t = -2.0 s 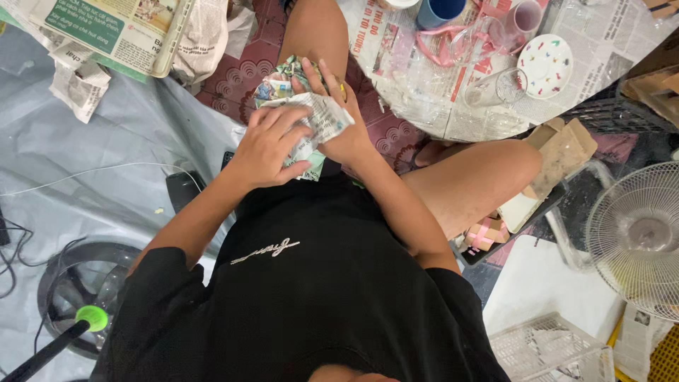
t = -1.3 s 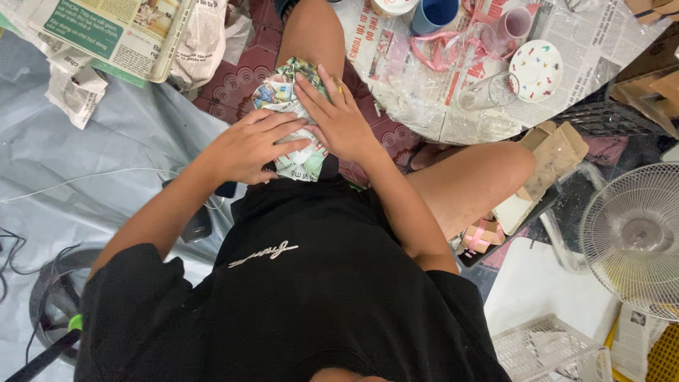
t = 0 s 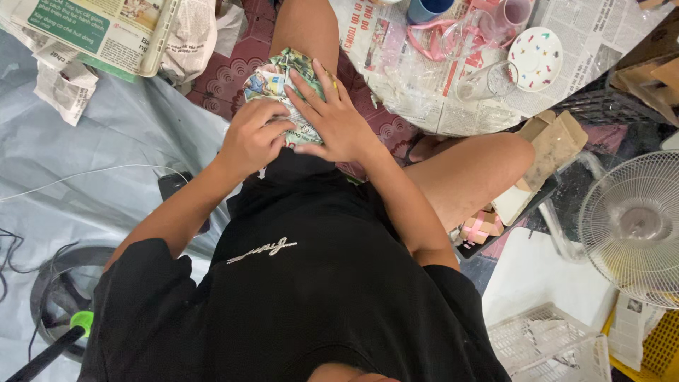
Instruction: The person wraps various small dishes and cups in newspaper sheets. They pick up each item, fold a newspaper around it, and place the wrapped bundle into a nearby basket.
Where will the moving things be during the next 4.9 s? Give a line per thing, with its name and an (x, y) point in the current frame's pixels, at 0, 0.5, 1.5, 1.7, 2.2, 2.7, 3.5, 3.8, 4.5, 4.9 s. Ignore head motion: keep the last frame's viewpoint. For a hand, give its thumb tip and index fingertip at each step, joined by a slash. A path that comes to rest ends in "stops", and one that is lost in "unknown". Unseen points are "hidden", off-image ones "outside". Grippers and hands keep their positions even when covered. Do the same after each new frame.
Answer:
dish wrapped in green newspaper: (284, 95) (289, 99) (298, 97) (299, 101) (300, 99) (301, 117) (300, 113) (298, 109) (304, 105) (303, 100)
left hand: (283, 134)/(292, 128) (287, 158)/(302, 141) (281, 146)/(304, 129) (282, 149)/(299, 129) (284, 148)/(299, 125) (303, 81)/(318, 67) (281, 167)/(321, 95) (293, 161)/(321, 98) (295, 134)/(316, 97) (296, 120)/(303, 104)
right hand: (295, 150)/(288, 89) (306, 125)/(290, 87) (336, 145)/(296, 102) (333, 147)/(302, 100) (324, 125)/(308, 113) (328, 132)/(307, 118) (329, 140)/(308, 122) (327, 142)/(305, 122) (321, 142)/(301, 141) (324, 135)/(299, 125)

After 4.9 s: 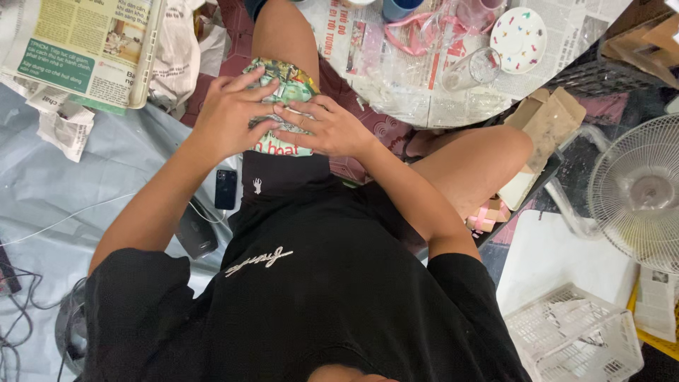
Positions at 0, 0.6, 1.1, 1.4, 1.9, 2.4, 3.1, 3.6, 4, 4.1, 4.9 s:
dish wrapped in green newspaper: (279, 106) (313, 76) outside outside outside outside outside stops
newspaper sheet with blue print: hidden hidden hidden hidden hidden hidden hidden hidden outside outside (352, 63)
left hand: (274, 127)/(279, 110) (268, 38)/(292, 62) outside (465, 15)/outside (466, 62)/(489, 50) (454, 74)/(477, 62) (434, 49)/(450, 42) outside outside outside (351, 32)/(346, 13)
right hand: (305, 138)/(277, 131) (351, 87)/(348, 72) (560, 21)/(521, 7) (607, 6)/outside outside/(542, 1) (523, 5)/(524, 22) outside (391, 52)/outside (332, 75)/(325, 29) (332, 74)/(325, 29) (371, 89)/(370, 60)

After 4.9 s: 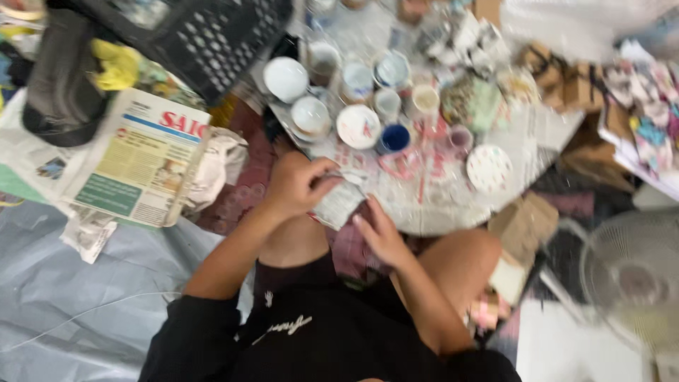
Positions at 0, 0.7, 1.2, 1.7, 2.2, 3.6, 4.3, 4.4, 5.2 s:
newspaper sheet with blue print: (339, 202) (378, 196) (376, 189) (376, 192) (384, 172) (296, 201) (285, 218) (289, 198) (295, 190)
left hand: (338, 182)/(334, 169) (369, 197)/(370, 189) (343, 172)/(350, 174) (358, 196)/(360, 191) (350, 172)/(347, 166) (309, 191)/(286, 158) (304, 204)/(313, 184) (305, 197)/(310, 169) (320, 184)/(321, 158)
right hand: (355, 220)/(354, 198) (395, 196)/(393, 200) (412, 193)/(414, 186) (376, 206)/(392, 190) (420, 190)/(415, 183) (332, 232)/(338, 226) (309, 225)/(312, 206) (313, 215)/(312, 202) (376, 71)/(376, 51)

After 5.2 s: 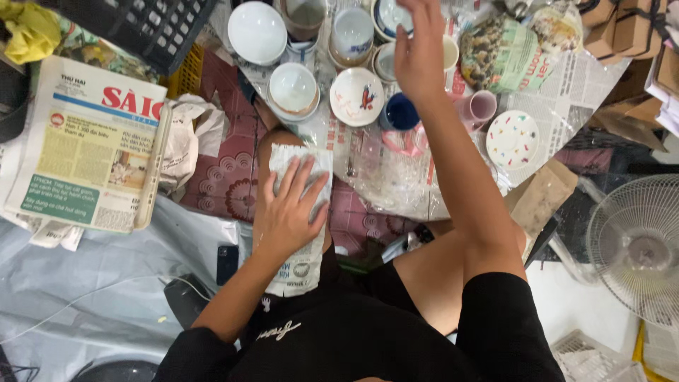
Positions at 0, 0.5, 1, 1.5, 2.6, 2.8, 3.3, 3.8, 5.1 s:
newspaper sheet with blue print: (295, 218) (297, 211) (297, 229) (294, 235) (295, 231) (292, 233) (267, 243) (274, 238) (272, 235)
small clear shot glass: hidden hidden (410, 2) (307, 178) hidden hidden (283, 179) (279, 173) hidden
left hand: (325, 205)/(326, 174) (322, 196)/(324, 166) (324, 208)/(325, 181) (328, 235)/(308, 197) (268, 184)/(263, 159) (270, 195)/(263, 168) (266, 201)/(263, 177) (265, 199)/(258, 169) (257, 203)/(258, 195)
right hand: (399, 30)/(402, 0) (396, 6)/outside (404, 15)/outside (309, 184)/(318, 164) (303, 173)/(311, 154) (303, 171)/(311, 158) (301, 186)/(296, 161) (298, 178)/(308, 157) (299, 199)/(297, 190)

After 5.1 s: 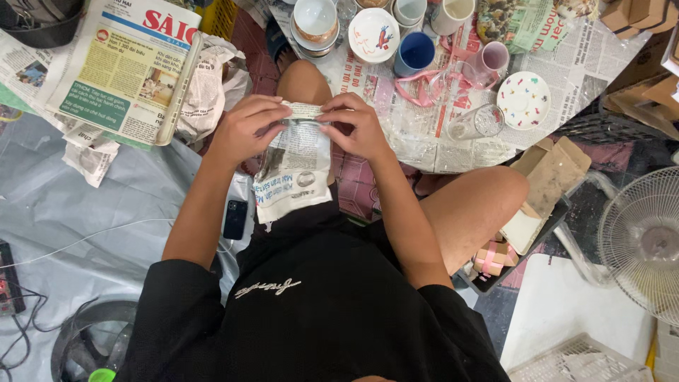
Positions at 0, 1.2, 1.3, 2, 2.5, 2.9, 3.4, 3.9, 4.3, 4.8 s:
newspaper sheet with blue print: (294, 159) (287, 170) (288, 171) (301, 169) (311, 173) (315, 174) (308, 149) (305, 136) (306, 138) (308, 143)
left hand: (284, 126)/(287, 115) (288, 131)/(291, 109) (287, 135)/(289, 115) (284, 132)/(288, 119) (289, 140)/(290, 133) (296, 146)/(296, 128) (288, 123)/(283, 105) (281, 122)/(272, 111) (280, 123)/(275, 115) (289, 133)/(286, 117)
right hand: (322, 130)/(321, 119) (319, 133)/(323, 115) (319, 138)/(320, 114) (320, 140)/(314, 125) (318, 142)/(314, 128) (317, 148)/(318, 128) (314, 138)/(330, 102) (318, 141)/(324, 135) (318, 142)/(323, 137) (317, 140)/(320, 143)

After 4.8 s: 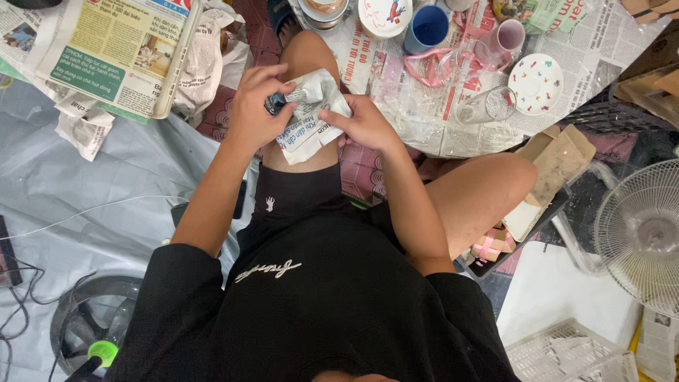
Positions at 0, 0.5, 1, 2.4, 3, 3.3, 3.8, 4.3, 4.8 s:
newspaper sheet with blue print: (313, 117) (308, 119) (309, 126) (314, 148) (306, 154) (307, 155) (377, 123) (506, 31) outside
left hand: (293, 105)/(290, 88) (295, 114)/(297, 94) (296, 118)/(307, 106) (307, 156)/(315, 136) (303, 161)/(299, 141) (304, 165)/(297, 138) (348, 109)/(362, 106) (482, 8)/(485, 14) outside
right hand: (322, 114)/(325, 117) (324, 111)/(323, 119) (327, 107)/(325, 121) (326, 152)/(324, 126) (332, 162)/(328, 147) (336, 161)/(326, 147) (412, 138)/(417, 125) (524, 56)/(551, 34) (538, 62)/(589, 39)

